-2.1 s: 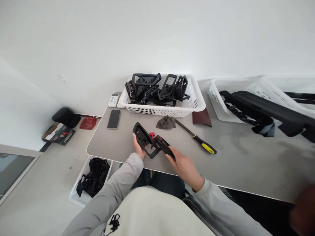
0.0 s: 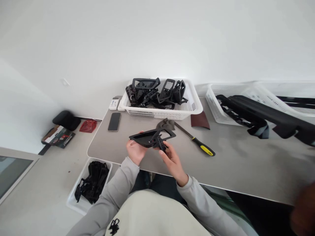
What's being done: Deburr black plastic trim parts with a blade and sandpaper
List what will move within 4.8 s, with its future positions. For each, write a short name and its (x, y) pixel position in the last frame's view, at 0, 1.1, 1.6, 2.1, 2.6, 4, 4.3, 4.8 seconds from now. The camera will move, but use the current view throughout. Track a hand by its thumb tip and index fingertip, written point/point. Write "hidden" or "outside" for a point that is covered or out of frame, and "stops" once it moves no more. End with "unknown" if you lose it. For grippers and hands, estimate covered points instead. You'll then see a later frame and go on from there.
black plastic trim part: (151, 138) (146, 145) (147, 146) (142, 141) (142, 142) (163, 154) (155, 150) (147, 158)
black caliper: (162, 146) (170, 146) (169, 148) (168, 150) (166, 151) (181, 146) stops
left hand: (135, 135)/(142, 131) (143, 137)/(151, 138) (145, 138)/(152, 141) (137, 135)/(139, 132) (138, 136)/(139, 132) (152, 157)/(164, 145) (146, 143)/(145, 132) (146, 141)/(143, 142)
right hand: (159, 150)/(159, 142) (169, 150)/(168, 140) (167, 151)/(166, 142) (169, 153)/(169, 145) (166, 158)/(165, 147) (174, 144)/(165, 145) (161, 158)/(157, 149) (159, 163)/(155, 157)

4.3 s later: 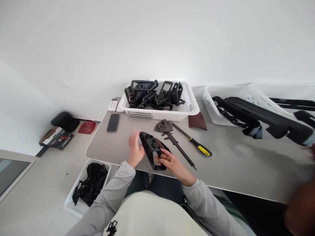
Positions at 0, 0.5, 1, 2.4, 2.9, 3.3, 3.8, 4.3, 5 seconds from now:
black plastic trim part: (153, 151) (145, 159) (147, 161) (146, 160) (147, 162) stops
black caliper: (178, 148) (178, 148) (178, 148) (174, 139) (178, 147) stops
file with yellow and black handle: (191, 140) (191, 140) (191, 140) (178, 138) (166, 156) (167, 158) (172, 159) (173, 158) (169, 155)
rolled reddish-brown sandpaper: (165, 147) (165, 147) (166, 136) (161, 139) stops
left hand: (144, 143)/(143, 133) (144, 141)/(141, 143) (147, 143)/(146, 141) (147, 141)/(146, 141) (148, 135)/(148, 144) (148, 135)/(148, 144) (149, 136)/(148, 144) (150, 142)/(149, 143) (147, 139)/(149, 144)
right hand: (159, 158)/(155, 150) (157, 164)/(153, 157) (165, 144)/(166, 136) (173, 140)/(172, 134) (161, 154)/(154, 148) (164, 156)/(157, 149) (165, 157)/(158, 151) (166, 156)/(161, 149) (162, 153)/(157, 146)

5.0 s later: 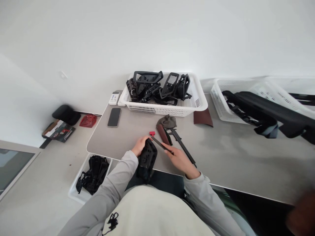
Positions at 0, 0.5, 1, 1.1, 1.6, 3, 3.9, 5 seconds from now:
black plastic trim part: (147, 160) (147, 159) (148, 160) (147, 159) (148, 160) (151, 132) (149, 130) (156, 135)
file with yellow and black handle: (172, 153) (168, 154) (170, 152) (169, 154) (172, 153) (162, 166) (161, 165) (166, 163)
left hand: (149, 135)/(151, 140) (143, 130)/(152, 141) (143, 130)/(152, 141) (143, 130)/(151, 141) (154, 137)/(153, 140) (146, 139)/(145, 133) (145, 138)/(142, 136) (144, 137)/(140, 136)
right hand: (164, 150)/(159, 142) (161, 150)/(156, 143) (162, 150)/(157, 142) (161, 150)/(156, 143) (165, 150)/(160, 143) (160, 161)/(155, 147) (157, 159)/(151, 147) (159, 160)/(155, 148)

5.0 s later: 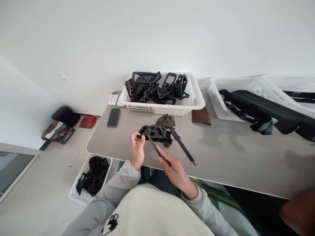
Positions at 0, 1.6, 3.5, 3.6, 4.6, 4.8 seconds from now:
black plastic trim part: (155, 134) (157, 133) (140, 136) stops
file with yellow and black handle: (165, 161) (166, 160) (174, 154) (174, 159) (169, 162) (169, 165)
left hand: (143, 136)/(139, 136) (142, 133)/(136, 134) (149, 137)/(156, 135) (149, 137)/(155, 135) (147, 136)/(151, 134) (147, 137)/(152, 134)
right hand: (158, 159)/(154, 147) (161, 158)/(158, 146) (169, 153)/(166, 142) (168, 155)/(164, 144) (166, 156)/(159, 147) (165, 158)/(157, 149)

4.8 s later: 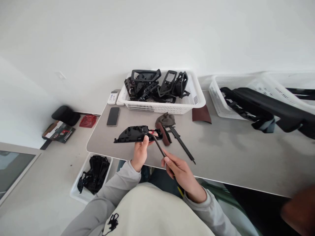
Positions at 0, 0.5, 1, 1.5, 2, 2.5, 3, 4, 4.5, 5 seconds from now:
black plastic trim part: (137, 135) (136, 134) (141, 134) (146, 134) (147, 134) (137, 130) (133, 133) (147, 133) stops
file with yellow and black handle: (168, 164) (166, 167) (173, 158) (170, 156) (169, 156) (172, 155) (176, 159) (172, 152) stops
left hand: (146, 136)/(151, 133) (146, 135)/(151, 133) (149, 135)/(152, 133) (155, 139)/(152, 137) (159, 141)/(154, 138) (149, 137)/(150, 133) (149, 140)/(153, 135) (151, 139)/(153, 137) (151, 138)/(152, 137) (160, 147)/(154, 137)
right hand: (164, 157)/(156, 148) (161, 158)/(153, 152) (173, 152)/(165, 142) (169, 149)/(160, 141) (167, 150)/(159, 142) (168, 151)/(162, 140) (169, 154)/(164, 143) (169, 146)/(165, 136) (167, 149)/(162, 140) (168, 148)/(163, 140)

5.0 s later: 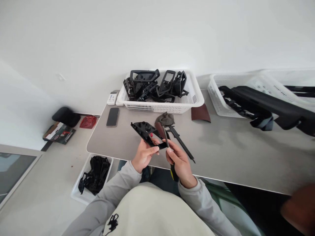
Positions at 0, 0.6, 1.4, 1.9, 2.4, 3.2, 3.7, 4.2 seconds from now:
black plastic trim part: (149, 134) (145, 130) (136, 126) (136, 125) (146, 127) (154, 130) (154, 130) (145, 128)
file with yellow and black handle: (170, 153) (170, 152) (171, 161) (171, 158) (173, 153) (170, 153) (168, 153) (170, 161)
left hand: (159, 147)/(153, 137) (151, 138)/(150, 133) (143, 135)/(142, 131) (143, 134)/(142, 130) (144, 134)/(147, 132) (154, 141)/(154, 140) (158, 145)/(154, 143) (145, 137)/(150, 134)
right hand: (167, 148)/(162, 140) (166, 149)/(161, 139) (165, 155)/(158, 146) (166, 153)/(160, 144) (170, 150)/(166, 138) (168, 148)/(163, 141) (165, 150)/(161, 142) (167, 152)/(157, 147)

